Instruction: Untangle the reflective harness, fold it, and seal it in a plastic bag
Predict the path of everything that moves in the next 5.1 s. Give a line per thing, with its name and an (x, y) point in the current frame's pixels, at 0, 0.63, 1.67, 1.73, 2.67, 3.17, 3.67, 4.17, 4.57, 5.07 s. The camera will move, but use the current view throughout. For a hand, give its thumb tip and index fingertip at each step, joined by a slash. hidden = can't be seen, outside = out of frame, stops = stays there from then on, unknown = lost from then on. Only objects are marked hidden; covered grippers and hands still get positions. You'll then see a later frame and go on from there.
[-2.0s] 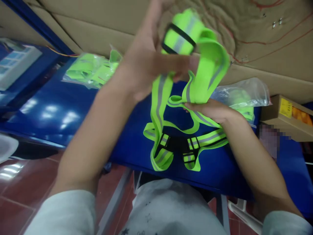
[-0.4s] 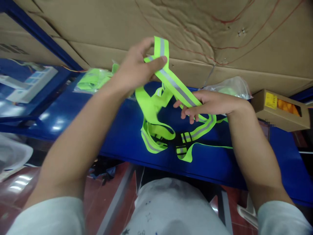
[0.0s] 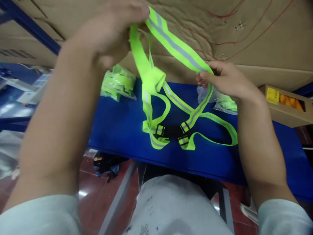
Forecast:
neon green reflective harness with black buckle: (166, 91) (175, 111) (169, 117) (169, 117) (166, 112) (164, 116) (164, 119) (166, 124) (165, 120) (169, 118)
left hand: (147, 16)/(148, 14) (157, 111)/(152, 115) (161, 151)/(153, 124) (156, 141)/(151, 119) (139, 116)/(144, 113) (168, 95)/(172, 90) (161, 89)/(166, 89) (181, 118)/(181, 115) (162, 159)/(171, 156) (174, 169)/(182, 151)
right hand: (196, 78)/(194, 81) (186, 103)/(191, 89) (163, 93)/(165, 87) (171, 91)/(179, 91) (168, 88)/(173, 90) (179, 141)/(171, 136) (182, 164)/(175, 153) (180, 172)/(180, 162) (200, 149)/(200, 138) (201, 141)/(199, 133)

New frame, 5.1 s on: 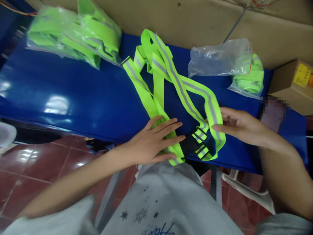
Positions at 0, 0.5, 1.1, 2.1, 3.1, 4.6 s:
neon green reflective harness with black buckle: (171, 98) (168, 100) (166, 94) (167, 95) (174, 99) (171, 101)
left hand: (176, 157)/(185, 138) (176, 153)/(186, 138) (168, 154)/(168, 157) (163, 175)/(164, 170) (158, 172)/(163, 172) (144, 79)/(132, 66)
right hand: (211, 128)/(207, 118) (196, 130)/(197, 130) (183, 128)/(181, 117) (193, 122)/(189, 124) (220, 104)/(219, 101) (178, 140)/(175, 131)

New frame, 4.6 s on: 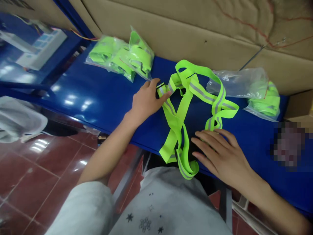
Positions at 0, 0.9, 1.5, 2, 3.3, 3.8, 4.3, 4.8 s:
neon green reflective harness with black buckle: (191, 114) (190, 115) (190, 118) (191, 119) (187, 106) (185, 106) (183, 103) (189, 103)
left hand: (168, 94)/(160, 82) (166, 86)/(163, 84) (171, 69)/(172, 60) (184, 79)/(175, 63) (153, 130)/(146, 118) (151, 125)/(136, 110) (164, 116)/(148, 98) (158, 119)/(141, 106)
right hand: (196, 151)/(193, 142) (202, 138)/(198, 132) (187, 75)/(174, 45) (183, 72)/(171, 71) (206, 75)/(202, 73) (205, 69)/(200, 57) (183, 52)/(178, 55) (167, 104)/(144, 95)

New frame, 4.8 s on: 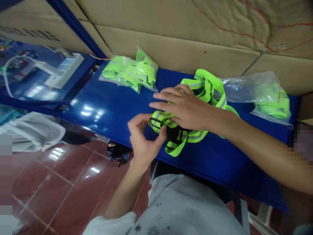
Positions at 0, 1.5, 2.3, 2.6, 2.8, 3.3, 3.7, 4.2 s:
neon green reflective harness with black buckle: (193, 111) (189, 107) (188, 109) (186, 112) (186, 113) (190, 110) (192, 107) (192, 109)
left hand: (164, 127)/(147, 116) (170, 143)/(151, 144) (172, 135)/(164, 128) (178, 133)/(168, 128) (183, 133)/(171, 124) (164, 132)/(167, 129) (161, 132)/(158, 131) (182, 129)/(173, 116)
right hand: (171, 113)/(151, 105) (164, 132)/(162, 129) (168, 137)/(169, 132) (172, 124)/(174, 120) (172, 121)/(171, 117) unknown

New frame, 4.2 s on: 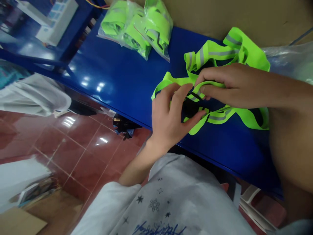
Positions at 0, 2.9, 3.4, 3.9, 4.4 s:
neon green reflective harness with black buckle: (218, 82) (224, 80) (222, 77) (212, 79) (215, 80)
left hand: (198, 108)/(189, 89) (175, 47)/(178, 30) (167, 39)/(159, 55) unknown
right hand: (202, 89)/(199, 95) (197, 108)/(193, 89) (171, 91)/(170, 92) (166, 114)/(165, 103) (172, 116)/(167, 106)

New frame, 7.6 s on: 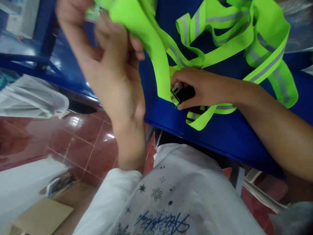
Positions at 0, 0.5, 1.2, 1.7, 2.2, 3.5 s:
neon green reflective harness with black buckle: (210, 59) (214, 63) (212, 60) (209, 54) (220, 59) (224, 71)
left hand: (114, 26)/outside (170, 90)/(146, 73) (141, 90)/(147, 78) (166, 105)/(169, 98) (189, 123)/(189, 114) (216, 136)/(223, 120)
right hand: (178, 109)/(170, 93) (177, 110)/(169, 93) (176, 106)/(176, 98) (193, 122)/(187, 115) (226, 137)/(212, 129) (266, 43)/(269, 9)

